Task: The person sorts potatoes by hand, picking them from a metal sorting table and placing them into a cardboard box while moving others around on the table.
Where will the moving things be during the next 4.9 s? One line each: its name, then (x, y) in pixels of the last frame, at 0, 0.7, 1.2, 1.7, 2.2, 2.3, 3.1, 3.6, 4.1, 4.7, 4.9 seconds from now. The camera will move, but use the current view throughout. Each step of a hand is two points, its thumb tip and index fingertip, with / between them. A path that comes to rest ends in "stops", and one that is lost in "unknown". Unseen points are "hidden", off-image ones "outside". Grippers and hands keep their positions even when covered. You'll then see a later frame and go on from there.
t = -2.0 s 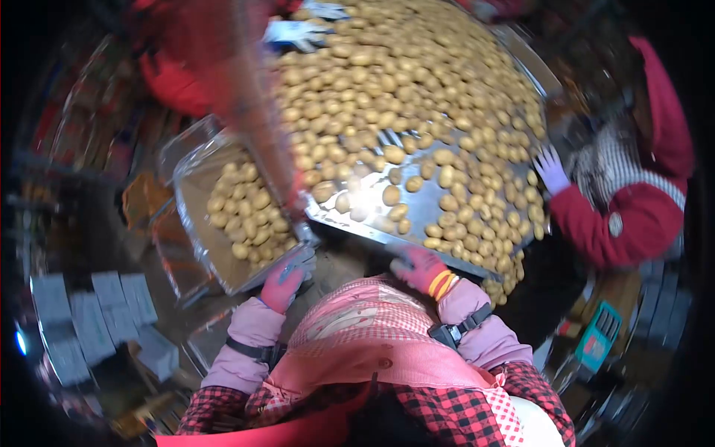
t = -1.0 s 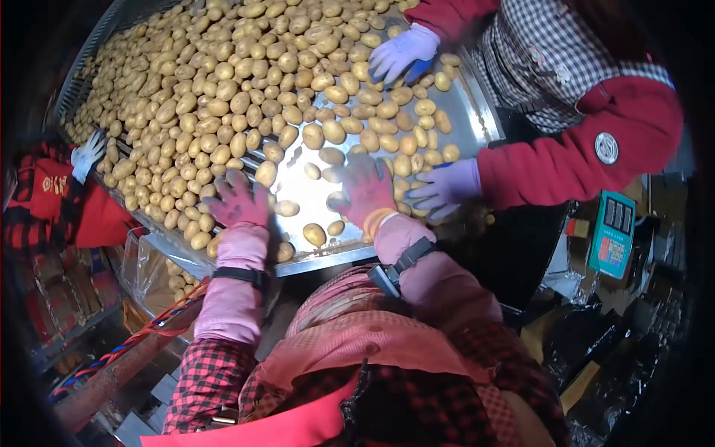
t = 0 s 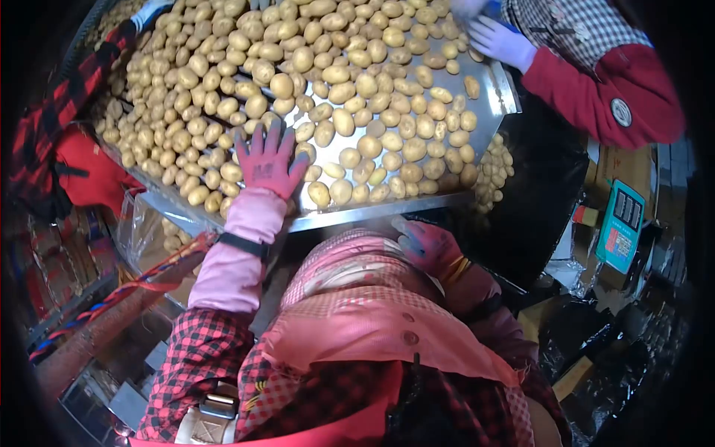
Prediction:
small yellow potato: hidden (273, 213) (245, 283) hidden hidden hidden hidden hidden hidden hidden hidden
pale oval potato: hidden hidden hidden hidden hidden hidden hidden hidden (362, 155) (218, 324) (132, 316)
left hand: (301, 161)/(289, 130) (284, 238)/(279, 212) (252, 281)/(256, 260) (135, 283)/(136, 269) (268, 193)/(259, 167) (285, 176)/(277, 150) (311, 176)/(305, 147) (266, 171)/(233, 141) (319, 179)/(343, 159) (205, 341)/(213, 291) (131, 333)/(127, 304)
right hand: (404, 245)/(399, 224) (366, 179)/(370, 157) (351, 202)/(353, 179) (322, 253)/(321, 230) (335, 195)/(338, 157) (350, 159)/(366, 124) (390, 233)/(389, 215) (435, 144)/(445, 117) (361, 181)/(363, 130) (272, 284)/(253, 257) (276, 298)/(255, 282)

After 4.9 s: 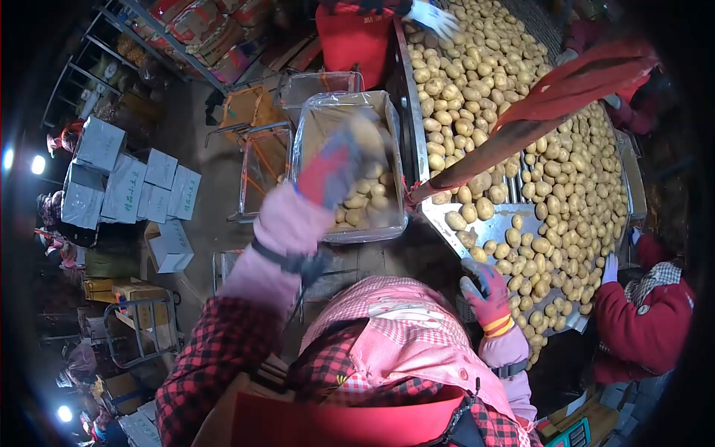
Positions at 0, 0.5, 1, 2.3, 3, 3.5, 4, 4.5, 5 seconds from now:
pair of yellow potatoes: hidden hidden hidden (482, 228) (371, 218) (315, 218) (312, 183) hidden hidden
left hand: (352, 140)/(366, 125) (453, 209)/(469, 166) (526, 216)/(546, 182) (492, 255)/(497, 251) (368, 204)/(385, 198) (303, 200)/(326, 197) (300, 163)/(315, 161) (379, 173)/(399, 183) (483, 271)/(503, 258)
right hand: (465, 285)/(469, 263) (478, 311)/(484, 299) (500, 326)/(511, 315) (488, 235)/(502, 221) (504, 228)/(519, 212) (490, 284)/(497, 270) (481, 287)/(487, 274) (486, 300)/(497, 291) (490, 313)/(500, 301)

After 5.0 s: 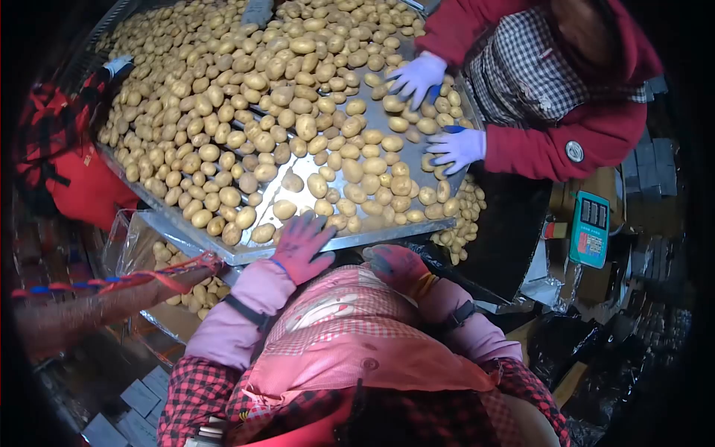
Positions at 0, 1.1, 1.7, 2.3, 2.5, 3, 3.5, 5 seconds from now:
handful of small potatoes: hidden hidden (301, 207) (299, 192) (293, 202) (295, 187) (287, 200) (230, 321)
left hand: (324, 256)/(326, 225) (297, 238)/(290, 214) (297, 194)/(314, 188) (289, 182)/(311, 171) (281, 187)/(302, 183) (289, 165)/(309, 156) (272, 184)/(294, 178) (201, 320)/(218, 291)
right hand: (372, 273)/(369, 252) (321, 169)/(316, 166) (328, 148)/(323, 137) (345, 119)/(347, 110) (349, 96)/(354, 85) (339, 108)/(340, 98) (338, 78)/(337, 68) (261, 206)/(247, 190)

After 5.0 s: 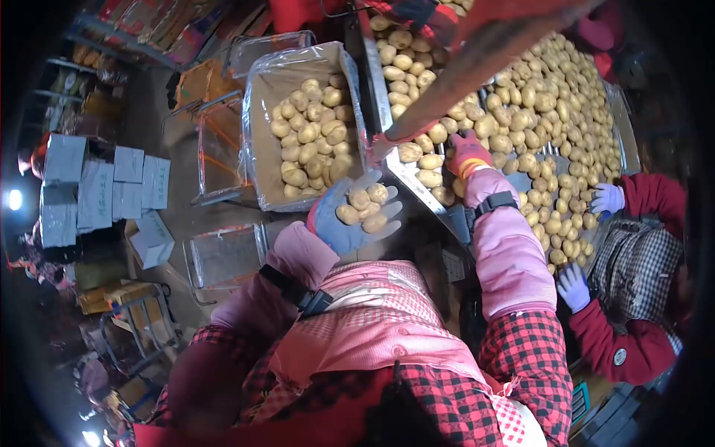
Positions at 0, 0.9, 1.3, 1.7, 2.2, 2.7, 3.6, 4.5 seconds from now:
handful of small potatoes: (363, 208) (237, 254) hidden hidden hidden hidden hidden hidden
large long yellow potato: hidden hidden hidden hidden hidden (500, 187) (187, 83) hidden
left hand: (344, 177)/(381, 177) (216, 250)/(230, 236) (212, 251)/(227, 246) (383, 192)/(391, 194) (488, 157)/(503, 132) (512, 186)/(511, 192) (228, 126)/(223, 114) (488, 239)/(507, 220)
right hand: (450, 162)/(451, 141) (344, 255)/(336, 224) (413, 288)/(417, 265) (483, 253)/(502, 236) (515, 256)/(531, 244) (533, 210)/(529, 189) (434, 257)/(427, 249) (503, 253)/(515, 239)

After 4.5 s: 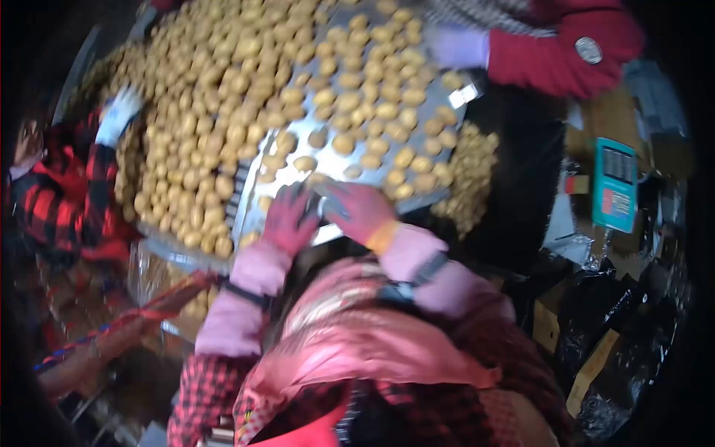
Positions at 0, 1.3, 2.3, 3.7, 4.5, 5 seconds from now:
left hand: (313, 217)/(304, 185) (325, 323)/(304, 317) (335, 385)/(320, 380) (365, 328)/(351, 316) (262, 227)/(234, 217) (284, 238)/(267, 218)
right hand: (328, 215)/(326, 187) (477, 304)/(472, 289) (471, 358)/(469, 342) (504, 323)/(504, 315) (480, 311)/(481, 305) (421, 309)/(418, 292)

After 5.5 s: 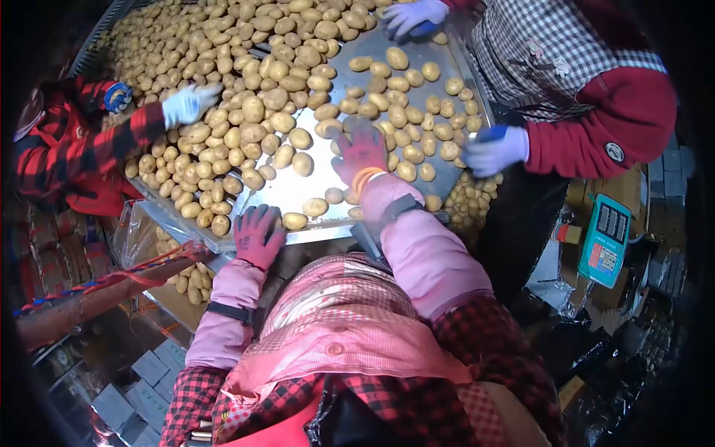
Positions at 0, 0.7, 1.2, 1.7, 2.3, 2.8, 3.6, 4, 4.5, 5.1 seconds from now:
oblong yellow potato: hidden hidden hidden hidden hidden (228, 196) (235, 268) (203, 303) (206, 357) (208, 355)
large round potato: hidden hidden hidden hidden hidden (325, 91) (256, 179) (233, 279) (143, 327) hidden
left hand: (281, 232)/(271, 206) (277, 211)/(263, 180) (236, 220)/(211, 195) (265, 177)/(258, 155) (244, 201)/(223, 180) (240, 214)/(214, 191) (247, 277)/(227, 250) (215, 312)/(192, 292) (212, 358)/(197, 352) (215, 356)/(201, 350)
right hand: (334, 160)/(337, 131) (348, 303)/(349, 280) (347, 296)/(342, 275) (345, 176)/(360, 144) (357, 207)/(356, 182) (335, 103)/(329, 77) (262, 182)/(252, 179) (216, 263)/(226, 280) (150, 343)/(134, 311) (173, 273)/(161, 266)

